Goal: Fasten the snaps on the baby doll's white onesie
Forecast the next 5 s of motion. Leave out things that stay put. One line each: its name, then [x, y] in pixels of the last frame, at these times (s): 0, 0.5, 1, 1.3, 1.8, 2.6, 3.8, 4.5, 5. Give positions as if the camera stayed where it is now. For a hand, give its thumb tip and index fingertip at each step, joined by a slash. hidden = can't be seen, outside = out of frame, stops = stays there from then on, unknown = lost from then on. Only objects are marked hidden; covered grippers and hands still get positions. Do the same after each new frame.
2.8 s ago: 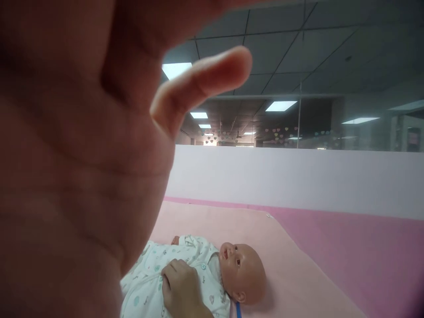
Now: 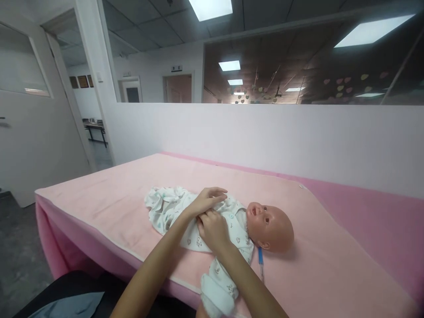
glass thermometer with blue cap: [262, 266] [262, 266] [262, 266] [262, 266] [262, 266] [264, 265] [278, 259] [395, 204] [326, 197]
left hand: [226, 198]/[228, 192] [217, 194]/[219, 194] [216, 196]/[218, 199] [216, 197]/[219, 198] [218, 198]/[220, 201] [196, 215]/[197, 216] [251, 209]/[253, 207] [243, 203]/[246, 206] [242, 202]/[246, 208]
right hand: [201, 218]/[199, 218] [202, 221]/[199, 221] [201, 222]/[198, 222] [201, 223]/[199, 222] [204, 229]/[199, 225] [268, 270]/[261, 273] [300, 276]/[289, 268] [386, 194]/[394, 213] [340, 178]/[361, 192]

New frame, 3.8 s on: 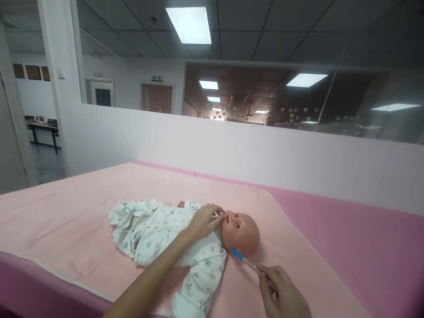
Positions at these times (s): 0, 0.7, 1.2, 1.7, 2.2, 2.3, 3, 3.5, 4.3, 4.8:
glass thermometer with blue cap: [246, 261] [319, 204] [281, 202] [270, 210] [245, 230] [232, 238] [238, 230] [229, 231] [223, 227] [222, 155]
left hand: [224, 217]/[226, 214] [217, 212]/[220, 214] [217, 210]/[220, 216] [216, 211]/[220, 216] [218, 226]/[222, 218] [225, 249]/[228, 231] [230, 236]/[224, 235] [221, 228]/[221, 223] [212, 227]/[213, 222] [185, 197]/[184, 188]
right hand: [263, 273]/[256, 268] [314, 196]/[319, 210] [289, 186]/[302, 196] [282, 189]/[296, 202] [255, 202]/[263, 212] [244, 207]/[251, 218] [242, 215]/[245, 225] [248, 223]/[243, 231] [241, 226]/[250, 246] [226, 160]/[229, 162]

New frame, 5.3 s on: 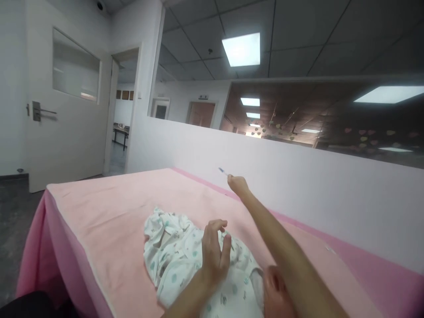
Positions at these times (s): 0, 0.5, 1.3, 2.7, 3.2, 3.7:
glass thermometer with blue cap: [225, 173] [248, 192] [368, 317] outside outside hidden
left hand: [227, 235]/[229, 225] [242, 250]/[248, 250] [252, 283]/[253, 288] [253, 269]/[248, 271] [246, 287]/[250, 287] [239, 283]/[248, 285]
right hand: [235, 182]/[239, 183] [254, 204]/[253, 205] outside outside outside [247, 294]/[247, 300]

